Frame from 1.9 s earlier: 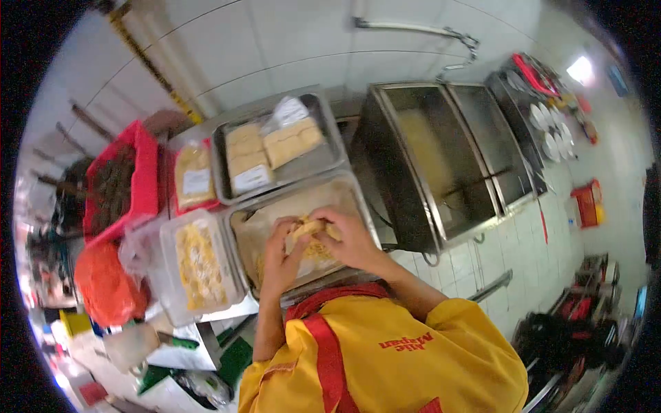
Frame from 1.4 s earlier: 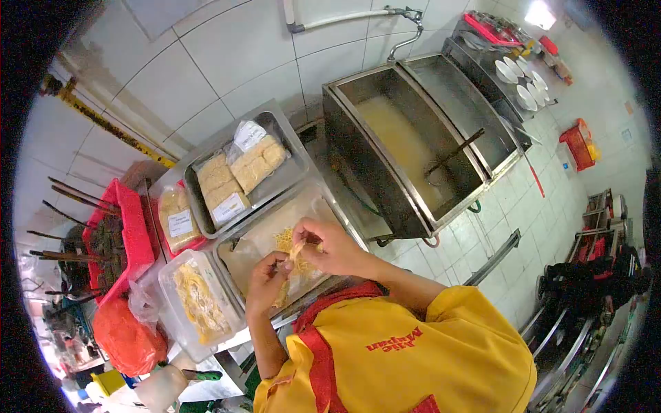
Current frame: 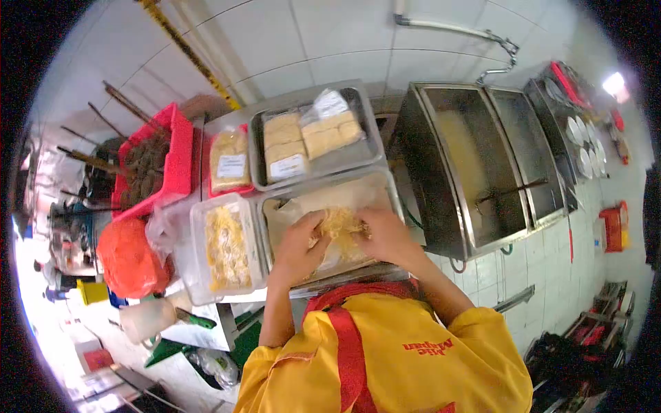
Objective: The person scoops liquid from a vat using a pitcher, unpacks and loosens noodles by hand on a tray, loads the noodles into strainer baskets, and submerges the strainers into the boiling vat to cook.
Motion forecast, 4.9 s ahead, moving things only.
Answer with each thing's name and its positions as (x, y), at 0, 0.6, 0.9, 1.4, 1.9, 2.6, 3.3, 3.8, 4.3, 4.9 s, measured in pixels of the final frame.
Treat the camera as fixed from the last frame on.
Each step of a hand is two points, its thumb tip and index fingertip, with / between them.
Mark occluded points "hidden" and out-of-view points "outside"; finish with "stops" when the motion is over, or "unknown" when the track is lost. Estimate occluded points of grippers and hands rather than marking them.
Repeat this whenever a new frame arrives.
portion of yellow noodles: (340, 228) (322, 236) (330, 226) (323, 222) (324, 229) (332, 232) (331, 237) (324, 237) (316, 237) (306, 235)
left hand: (326, 238)/(326, 218) (340, 238)/(334, 199) (342, 237)/(343, 215) (318, 235)/(317, 210) (313, 228)/(314, 211) (325, 220)/(325, 205) (341, 232)/(339, 212) (327, 232)/(334, 222) (322, 220)/(326, 217) (299, 217)/(300, 202)
right hand: (357, 239)/(357, 221) (351, 235)/(338, 213) (357, 230)/(346, 201) (362, 222)/(357, 203) (347, 230)/(344, 210) (362, 220)/(363, 207) (346, 202)/(345, 206) (336, 234)/(333, 219) (337, 225)/(343, 218) (345, 239)/(340, 223)

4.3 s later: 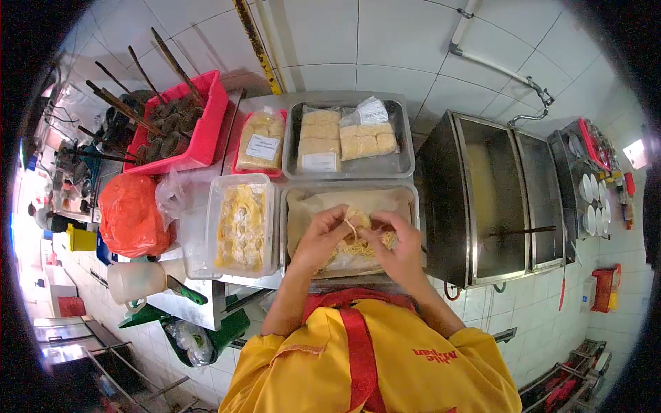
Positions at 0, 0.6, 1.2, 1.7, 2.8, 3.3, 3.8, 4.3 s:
portion of yellow noodles: (358, 234) (347, 231) (364, 236) (374, 235) (355, 220) (388, 210) stops
left hand: (355, 221)/(359, 218) (335, 213)/(338, 198) (355, 238)/(356, 209) (349, 237)/(352, 216) (315, 265)/(312, 250) (317, 266)/(312, 254) (286, 239)/(293, 237) (312, 255)/(307, 237)
right hand: (371, 229)/(378, 223) (372, 244)/(370, 227) (381, 227)/(384, 223) (419, 214)/(428, 208) (351, 249)/(336, 236) (345, 235)/(336, 223) (325, 249)/(322, 240) (344, 227)/(340, 222)

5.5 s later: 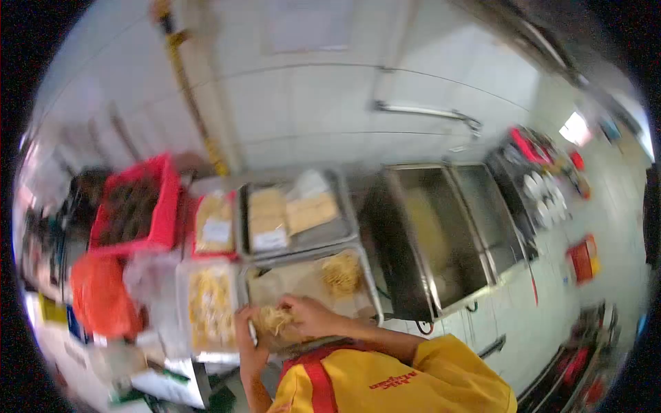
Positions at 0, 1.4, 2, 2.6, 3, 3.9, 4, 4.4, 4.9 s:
portion of yellow noodles: (273, 321) (287, 316) (282, 316) (286, 321) (284, 320) (294, 322) (291, 321) (277, 333) (295, 332)
left hand: (263, 333)/(255, 313) (280, 325)/(275, 308) (273, 321)/(271, 312) (262, 320)/(261, 311) (282, 319)/(275, 305) (277, 323)/(281, 310) (266, 326)/(270, 318) (256, 334)/(256, 332) (279, 341)/(272, 321)
right hand: (284, 324)/(283, 311) (288, 314)/(290, 302) (298, 305)/(302, 307) (306, 317)/(300, 303) (305, 310)/(300, 301) (307, 326)/(304, 319) (310, 311)/(313, 306) (298, 330)/(283, 315) (296, 323)/(292, 304)

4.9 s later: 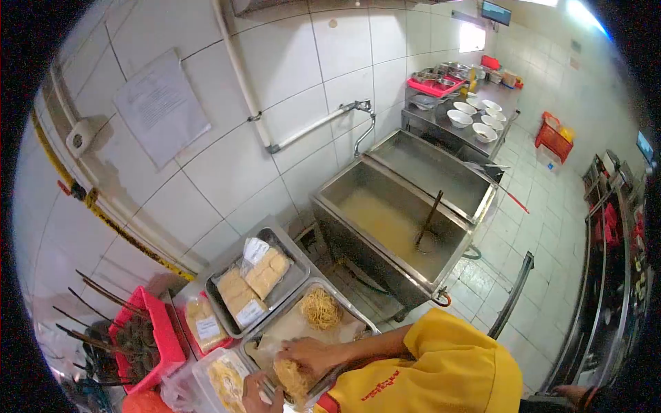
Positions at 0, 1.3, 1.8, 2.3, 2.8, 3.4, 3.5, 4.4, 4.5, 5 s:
portion of yellow noodles: (292, 378) (259, 376) (289, 372) (272, 374) (277, 375) (274, 356) (283, 335) (272, 379) stops
left hand: (279, 391)/(264, 378) (284, 384)/(276, 372) (280, 373)/(275, 364) (287, 362)/(280, 353) (254, 373)/(246, 360) (292, 366)/(273, 352) (298, 370)/(284, 360) (274, 392)/(263, 384) (274, 396)/(255, 383) (286, 387)/(255, 367)
right hand: (293, 370)/(278, 357) (265, 378)/(251, 367) (298, 367)/(279, 357) (276, 376)/(262, 366) (315, 363)/(295, 354) (248, 355)/(246, 346) (242, 340)/(243, 330) (283, 390)/(274, 377) (277, 385)/(271, 373) (278, 381)/(268, 377)

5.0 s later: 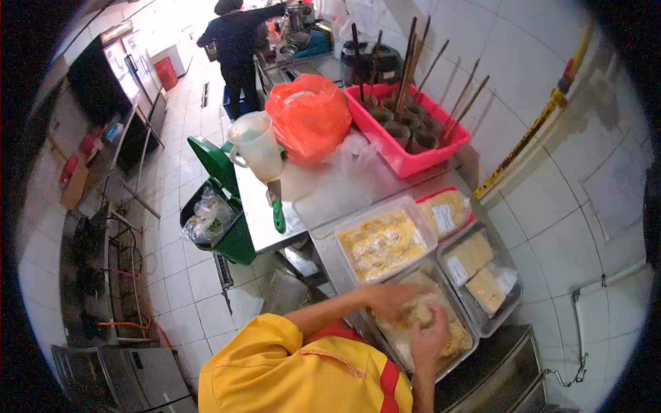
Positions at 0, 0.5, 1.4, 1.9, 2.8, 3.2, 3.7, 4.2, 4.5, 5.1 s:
portion of yellow noodles: (418, 315) (413, 312) (421, 311) (444, 320) (412, 320) (409, 320) (403, 327) (387, 310) stops
left hand: (403, 320)/(430, 293) (415, 313)/(435, 296) (437, 325)/(461, 295) (421, 319)/(432, 295) (411, 316)/(431, 303) (400, 322)/(414, 306) (402, 326)/(410, 315) (412, 290)/(415, 288) (445, 168)/(446, 164) (463, 97)/(463, 94)
right hand: (418, 319)/(424, 310) (423, 324)/(444, 303) (409, 317)/(417, 303) (474, 321)/(479, 306) (424, 324)/(431, 314) (410, 337)/(421, 327) (412, 335)/(423, 324) (394, 309)/(405, 305) (387, 310)/(405, 299) (397, 313)/(416, 318)

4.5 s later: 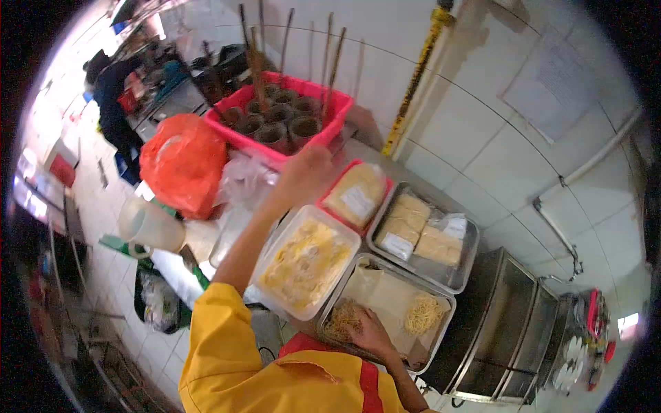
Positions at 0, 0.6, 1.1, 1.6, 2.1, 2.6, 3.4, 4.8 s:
portion of yellow noodles: (423, 315) (423, 315) (429, 312) (406, 318) (397, 328) (453, 328) (444, 386) (469, 410)
pair of wooden-handled mesh strainer baskets: hidden (291, 119) (298, 116) (341, 150) (434, 343) (471, 368) (427, 358) (484, 406)
left hand: (326, 165)/(327, 158) (329, 60)/(328, 57) (318, 52)/(314, 42) (235, 48)/(271, 42) (451, 278)/(426, 280) (498, 339)/(454, 331) unknown
right hand: (344, 327)/(357, 305) (356, 324)/(378, 316) (404, 325)/(429, 314) (405, 323)/(412, 304) (400, 339)/(400, 326) (453, 349)/(464, 319) (355, 331)/(376, 304) (431, 344)/(436, 330)

